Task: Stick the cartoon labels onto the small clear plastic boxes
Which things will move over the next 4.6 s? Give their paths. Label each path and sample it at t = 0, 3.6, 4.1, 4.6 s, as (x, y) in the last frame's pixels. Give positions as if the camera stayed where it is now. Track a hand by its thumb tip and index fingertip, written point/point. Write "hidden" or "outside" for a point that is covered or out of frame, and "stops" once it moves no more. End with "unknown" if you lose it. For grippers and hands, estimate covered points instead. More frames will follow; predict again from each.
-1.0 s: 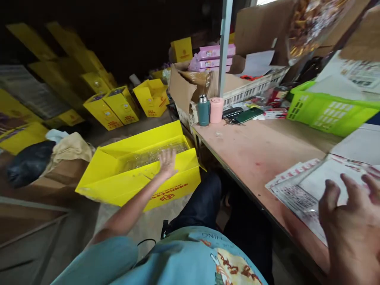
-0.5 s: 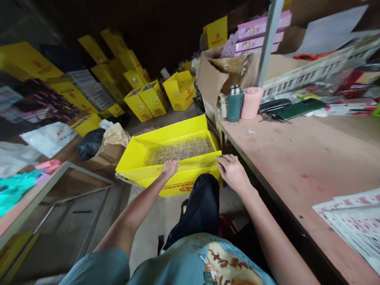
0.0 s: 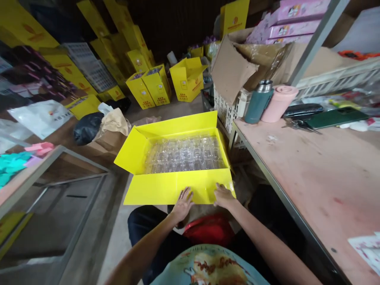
large yellow cardboard carton: (178, 161) (175, 152) stops
left hand: (193, 201)/(194, 192) (180, 156)/(180, 145) (210, 154)/(208, 133) (178, 149)/(178, 138)

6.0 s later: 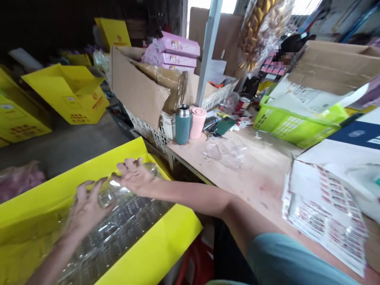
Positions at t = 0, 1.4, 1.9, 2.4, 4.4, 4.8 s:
bunch of clear plastic boxes: hidden (136, 177) (137, 171) (131, 168) hidden hidden
bunch of clear plastic boxes: hidden hidden hidden hidden (85, 190) (154, 169)
left hand: (117, 201)/(110, 177) (127, 186)/(123, 172) (128, 182)/(124, 171) (122, 179)/(123, 167) (84, 201)/(75, 191) (147, 181)/(140, 158)
right hand: (127, 177)/(118, 178) (148, 178)/(147, 166) (143, 170)/(145, 158) (132, 166)/(137, 157) (95, 183)/(98, 175) (169, 183)/(177, 156)

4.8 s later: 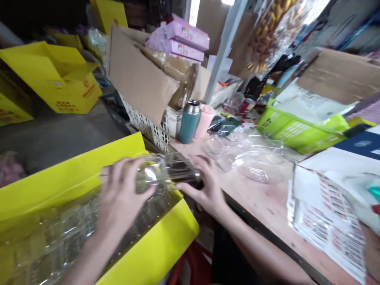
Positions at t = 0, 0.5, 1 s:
bunch of clear plastic boxes: (160, 173) (249, 160) hidden
left hand: (150, 184)/(144, 159) (226, 165)/(219, 146) (10, 255)/(2, 246)
right hand: (176, 188)/(187, 158) (251, 185)/(274, 164) (94, 226)/(95, 207)

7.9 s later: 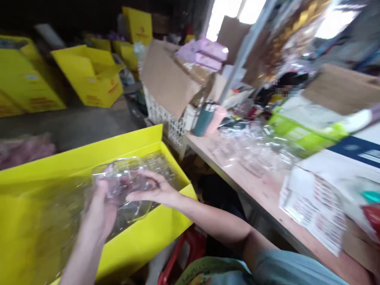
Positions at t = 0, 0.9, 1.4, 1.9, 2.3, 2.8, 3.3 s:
bunch of clear plastic boxes: hidden (147, 200) (147, 200) (151, 197) (147, 197) (141, 197) (172, 179)
left hand: (109, 175)/(119, 164) (217, 198)/(216, 178) (134, 231)/(130, 200) (151, 206)/(140, 197) (147, 200)/(141, 196) (135, 194)/(130, 195) (158, 177)/(152, 176)

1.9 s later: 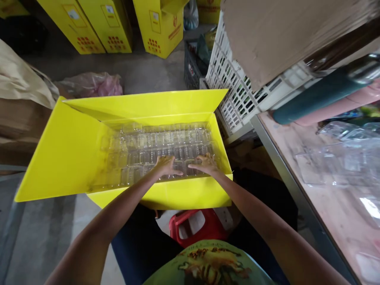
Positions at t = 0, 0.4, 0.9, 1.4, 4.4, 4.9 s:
bunch of clear plastic boxes: (185, 166) (183, 165) (179, 165) (226, 169) hidden hidden
bunch of clear plastic boxes: hidden hidden hidden hidden (119, 160) outside
left hand: (184, 175)/(175, 161) (183, 169)/(177, 161) (175, 161)/(170, 159) (207, 158)/(198, 152) unknown
right hand: (189, 167)/(197, 159) (194, 161)/(196, 157) (197, 164)/(201, 160) (261, 181)/(279, 159) (136, 162)/(140, 137) unknown

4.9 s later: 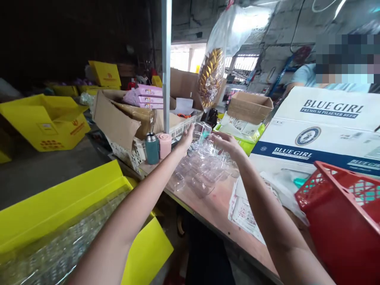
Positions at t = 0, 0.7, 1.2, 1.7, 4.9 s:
bunch of clear plastic boxes: (202, 141) (200, 162) (200, 162) hidden hidden
right hand: (209, 135)/(210, 134) (214, 150)/(215, 144) (240, 151)/(233, 147) (96, 223)/(90, 213) unknown

